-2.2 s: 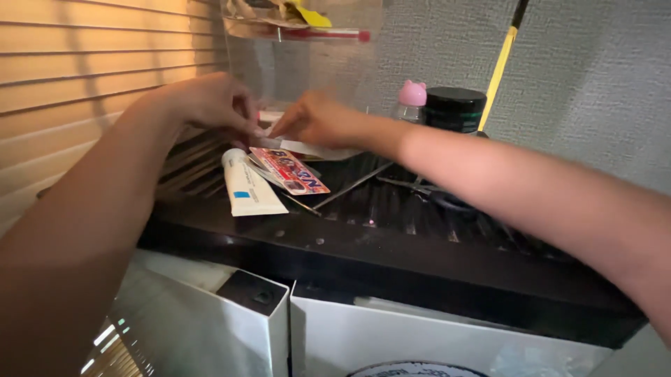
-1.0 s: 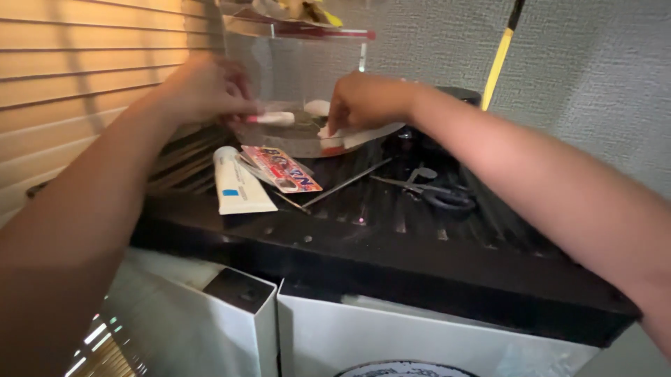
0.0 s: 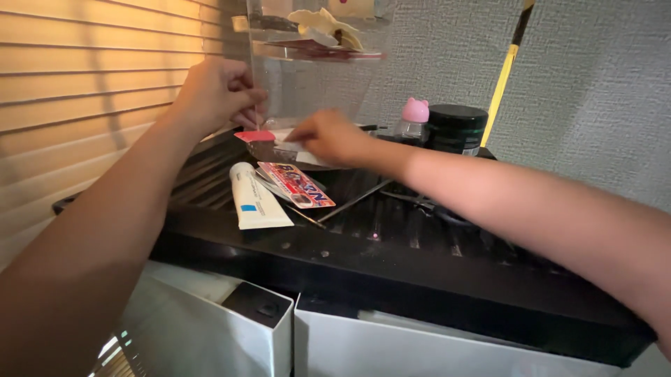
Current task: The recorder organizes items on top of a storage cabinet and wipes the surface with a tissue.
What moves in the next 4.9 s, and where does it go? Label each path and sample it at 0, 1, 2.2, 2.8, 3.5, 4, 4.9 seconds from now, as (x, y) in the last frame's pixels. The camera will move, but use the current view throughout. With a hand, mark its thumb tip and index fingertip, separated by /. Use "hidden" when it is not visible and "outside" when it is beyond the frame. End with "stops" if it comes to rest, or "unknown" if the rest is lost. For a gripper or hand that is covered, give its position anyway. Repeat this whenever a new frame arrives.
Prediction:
white tissue: (312, 157) (340, 148) (358, 152) (293, 151) (336, 146) (312, 161) (349, 116)
right hand: (305, 147)/(288, 141) (346, 146)/(335, 135) (352, 140)/(333, 147) (313, 149)/(286, 147) (345, 137)/(332, 137) (300, 147)/(271, 147) (343, 97)/(322, 86)

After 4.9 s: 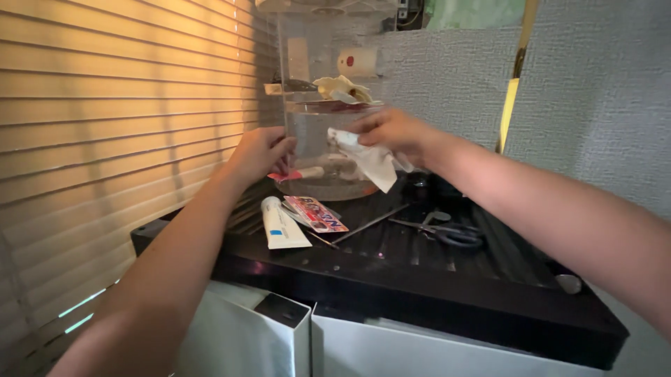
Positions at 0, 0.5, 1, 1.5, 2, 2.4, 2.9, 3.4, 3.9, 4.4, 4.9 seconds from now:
white tissue: (367, 159) (367, 178) (382, 185) (390, 208) (411, 226) (424, 263) stops
beige window blinds: (126, 141) (126, 141) (126, 141) (126, 141) (126, 141) (126, 141) (126, 141) (126, 141) (11, 185) outside outside
left hand: (294, 141)/(292, 153) (296, 117)/(281, 120) (340, 159)/(350, 160) (336, 179)/(337, 169) (247, 271)/(250, 251) (267, 327)/(271, 292) outside outside outside outside outside
right hand: (361, 144)/(344, 136) (377, 160)/(360, 151) (372, 168)/(385, 161) (374, 193)/(387, 181) (419, 226)/(398, 197) (464, 297)/(415, 247) outside outside outside outside outside

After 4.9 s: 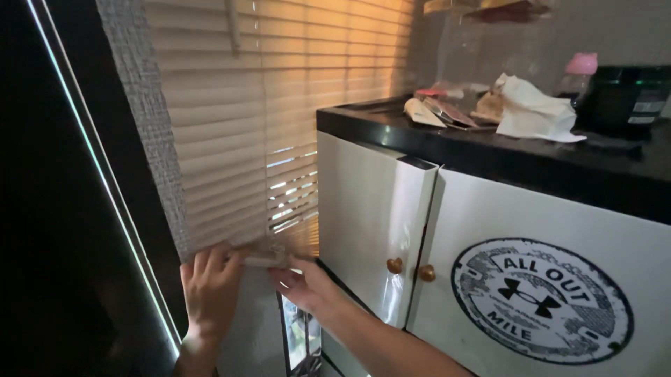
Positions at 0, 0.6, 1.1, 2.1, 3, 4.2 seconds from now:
white cabinet with black top and round sticker: (451, 267) (451, 267) (451, 267) (451, 267) (432, 281) (424, 270)
beige window blinds: (262, 99) (253, 112) (249, 121) (304, 133) stops
left hand: (241, 266)/(241, 255) (233, 281)/(231, 272) (241, 295)/(238, 283) (336, 283)/(321, 259) (334, 270)/(321, 253) (332, 256)/(322, 251)
right hand: (291, 257)/(283, 259) (287, 268)/(279, 270) (303, 289)/(299, 287) outside/(407, 329) outside outside

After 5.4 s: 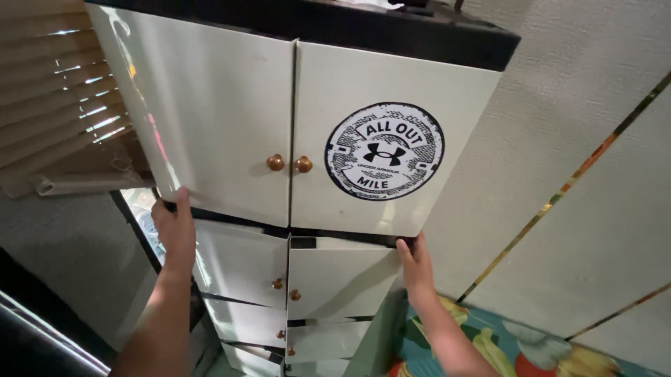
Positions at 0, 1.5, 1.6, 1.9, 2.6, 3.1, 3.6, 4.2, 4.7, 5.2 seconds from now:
white cabinet with black top and round sticker: (299, 183) (292, 171) (295, 172) (291, 167) (310, 167) (317, 167) (308, 164) (302, 165) (295, 163) (290, 161)
left hand: (182, 191)/(167, 196) (164, 196)/(175, 192) (166, 196)/(175, 193) (166, 194)/(176, 192) (170, 201)/(182, 198) (159, 163)/(148, 155) (157, 153)/(160, 156) (158, 163)/(172, 169) (159, 160)/(170, 168) (153, 164)/(159, 173)
right hand: (399, 241)/(408, 223) (420, 244)/(408, 240) (420, 244)/(410, 241) (410, 271)/(409, 259) (413, 237)/(421, 227) (335, 222)/(323, 191) (375, 209)/(362, 193) (396, 221)/(421, 196) (393, 222)/(414, 198) (394, 220)/(415, 197)

